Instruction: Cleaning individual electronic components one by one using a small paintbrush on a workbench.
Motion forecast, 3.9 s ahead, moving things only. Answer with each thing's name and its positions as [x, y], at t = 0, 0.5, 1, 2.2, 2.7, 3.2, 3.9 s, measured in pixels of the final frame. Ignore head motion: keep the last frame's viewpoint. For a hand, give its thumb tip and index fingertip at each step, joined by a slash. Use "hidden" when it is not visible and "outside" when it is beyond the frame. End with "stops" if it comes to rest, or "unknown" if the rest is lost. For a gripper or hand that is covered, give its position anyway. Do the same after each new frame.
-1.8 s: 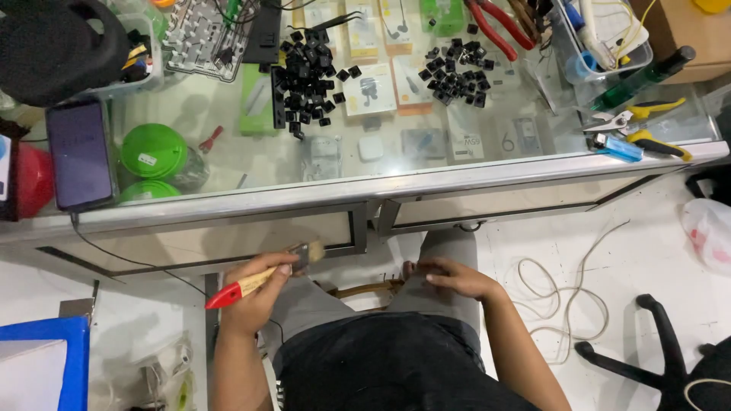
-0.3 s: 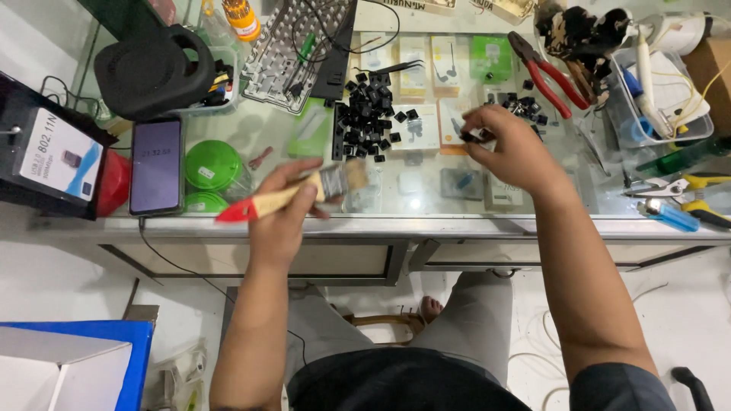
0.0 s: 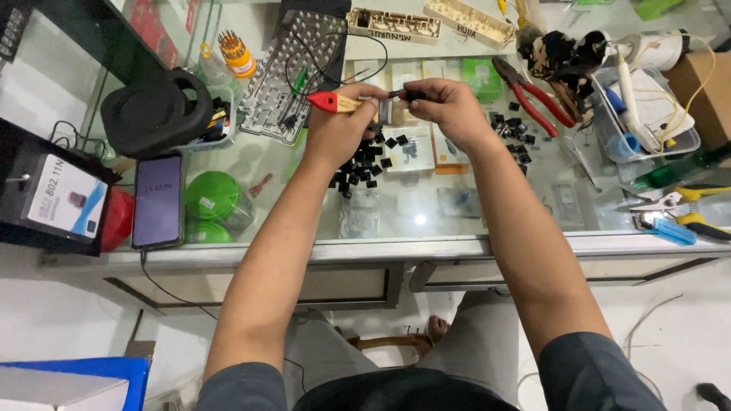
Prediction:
wooden paintbrush with red tip: [356, 106] [364, 98] [361, 100] [348, 98] [364, 102] [337, 91] [350, 95]
black keycap: [402, 95] [412, 93] [412, 99] [412, 105] [419, 93] [380, 124] hidden
left hand: [374, 101]/[384, 92] [377, 92]/[387, 80] [375, 91]/[386, 86] [362, 85]/[371, 77] [381, 91]/[391, 81] [354, 76]/[359, 64] [363, 84]/[372, 72]
right hand: [411, 105]/[405, 85] [419, 98]/[411, 77] [417, 104]/[417, 67] [408, 114]/[407, 99] [420, 88]/[405, 83] [384, 135]/[375, 114] [477, 127]/[473, 123]

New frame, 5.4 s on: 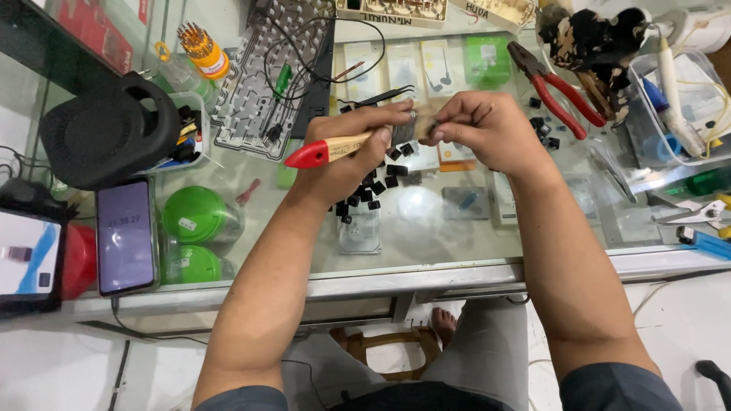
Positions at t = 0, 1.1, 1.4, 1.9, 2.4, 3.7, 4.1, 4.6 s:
wooden paintbrush with red tip: [360, 142] [360, 137] [351, 129] [365, 143] [361, 142] [339, 126] [351, 113] [358, 120]
black keycap: [434, 131] [429, 137] [433, 130] [438, 112] [431, 109] [381, 137] hidden hidden
left hand: [391, 128]/[410, 118] [384, 125]/[401, 117] [376, 118]/[391, 106] [391, 127]/[405, 114] [383, 126]/[400, 116] [366, 102]/[373, 82] [374, 106]/[375, 80] [382, 116]/[384, 88]
right hand: [431, 134]/[429, 123] [428, 140]/[427, 136] [435, 138]/[432, 132] [438, 113]/[432, 91] [440, 112]/[435, 85] [388, 160]/[375, 142] [505, 119]/[498, 116] [490, 155]/[497, 147]

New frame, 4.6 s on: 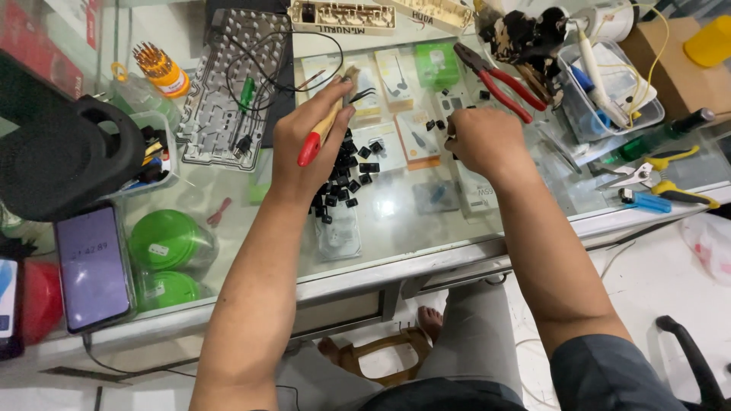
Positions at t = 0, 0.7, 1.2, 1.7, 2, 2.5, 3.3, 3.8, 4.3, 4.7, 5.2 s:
wooden paintbrush with red tip: [328, 118] [335, 128] [334, 123] [325, 123] [326, 127] [326, 127] [334, 130] [331, 125] [328, 125] [322, 121] [299, 114]
black keycap: [451, 132] [383, 104] [375, 98] [381, 110] [382, 112] [384, 115] [382, 111] [379, 104] [379, 102] [380, 110] [336, 133]
left hand: [350, 112]/[349, 85] [357, 113]/[365, 99] [353, 113]/[358, 97] [349, 110]/[354, 99] [351, 118]/[361, 111] [350, 117]/[360, 110] [356, 117]/[365, 107] [353, 113]/[360, 100] [356, 113]/[363, 100] [350, 109]/[356, 96] [320, 92]/[323, 75]
right hand: [452, 144]/[457, 137] [384, 96]/[369, 83] [383, 97]/[368, 80] [383, 111]/[379, 59] [387, 110]/[387, 52] [387, 113]/[388, 53] [386, 112]/[382, 57] [386, 105]/[380, 91] [381, 104]/[383, 88] [383, 113]/[376, 65] [359, 155]/[336, 118]

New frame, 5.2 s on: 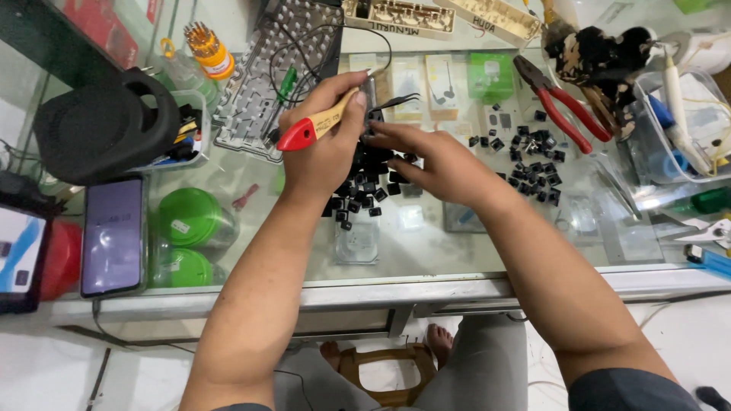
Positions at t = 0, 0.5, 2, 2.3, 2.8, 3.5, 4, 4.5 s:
wooden paintbrush with red tip: [331, 115] [342, 117] [370, 141] [370, 141] [370, 149] [371, 145] [372, 148] [372, 137]
black keycap: hidden [504, 139] [436, 119] [438, 123] [437, 116] [431, 116] [429, 118] [433, 121]
left hand: [358, 95]/[363, 78] [368, 101]/[373, 86] [397, 128]/[412, 117] [399, 124]/[413, 109] [400, 140]/[416, 132] [399, 131]/[411, 122] [403, 136]/[415, 125] [393, 125]/[406, 110]
right hand: [390, 166]/[371, 124] [506, 152]/[509, 136] [440, 129]/[426, 111] [439, 131]/[427, 117] [439, 127]/[427, 111] [434, 127]/[419, 111] [435, 125]/[425, 110] [436, 125]/[417, 112]

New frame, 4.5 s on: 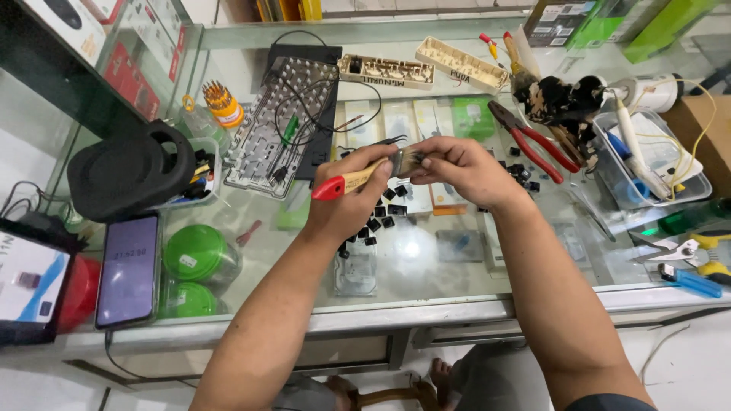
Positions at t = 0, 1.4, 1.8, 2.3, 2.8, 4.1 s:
wooden paintbrush with red tip: [365, 175] [385, 198] [384, 199] [347, 163] [350, 163] [370, 179]
black keycap: [419, 160] [424, 179] [422, 180] [421, 168] hidden hidden
left hand: [384, 163]/[394, 152] [404, 194]/[423, 186] [403, 198]/[421, 186] [364, 150]/[369, 137] [366, 152]/[372, 139] [391, 172]/[397, 152]
right hand: [421, 163]/[405, 152] [416, 195]/[416, 184] [418, 193]/[413, 183] [421, 176]/[410, 165] [506, 152]/[501, 148] [427, 175]/[421, 119]

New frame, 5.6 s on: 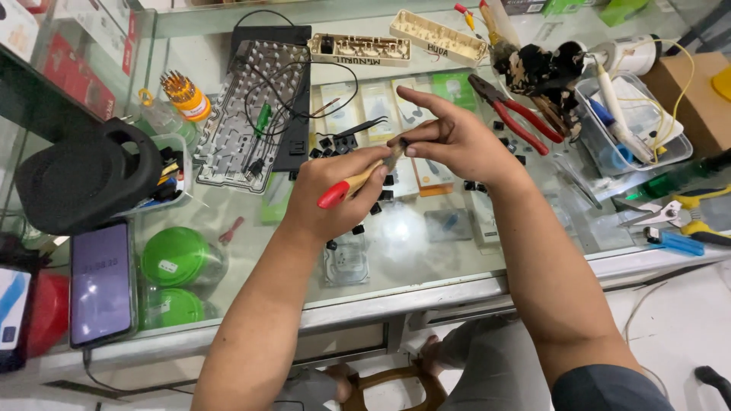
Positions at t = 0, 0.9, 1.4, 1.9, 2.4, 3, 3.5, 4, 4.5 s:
wooden paintbrush with red tip: [362, 177] [361, 179] [362, 174] [360, 170] [345, 161] [322, 155] [324, 152] [326, 156] [340, 156]
black keycap: hidden hidden hidden hidden hidden hidden [531, 193] [537, 164] [393, 127]
left hand: [381, 165]/[391, 153] [382, 172]/[388, 150] [382, 161]/[394, 142] [378, 154]/[387, 134] [362, 149]/[368, 128] [343, 133]/[339, 112] [340, 133]/[341, 114] [345, 136]/[344, 117] [364, 142]/[369, 124]
right hand: [409, 157]/[399, 89] [415, 139]/[411, 78] [407, 138]/[396, 125] [406, 129]/[393, 123] [400, 133]/[389, 124] [454, 100]/[443, 86] [534, 198]/[526, 189] [536, 172]/[546, 165] [391, 138]/[392, 114]

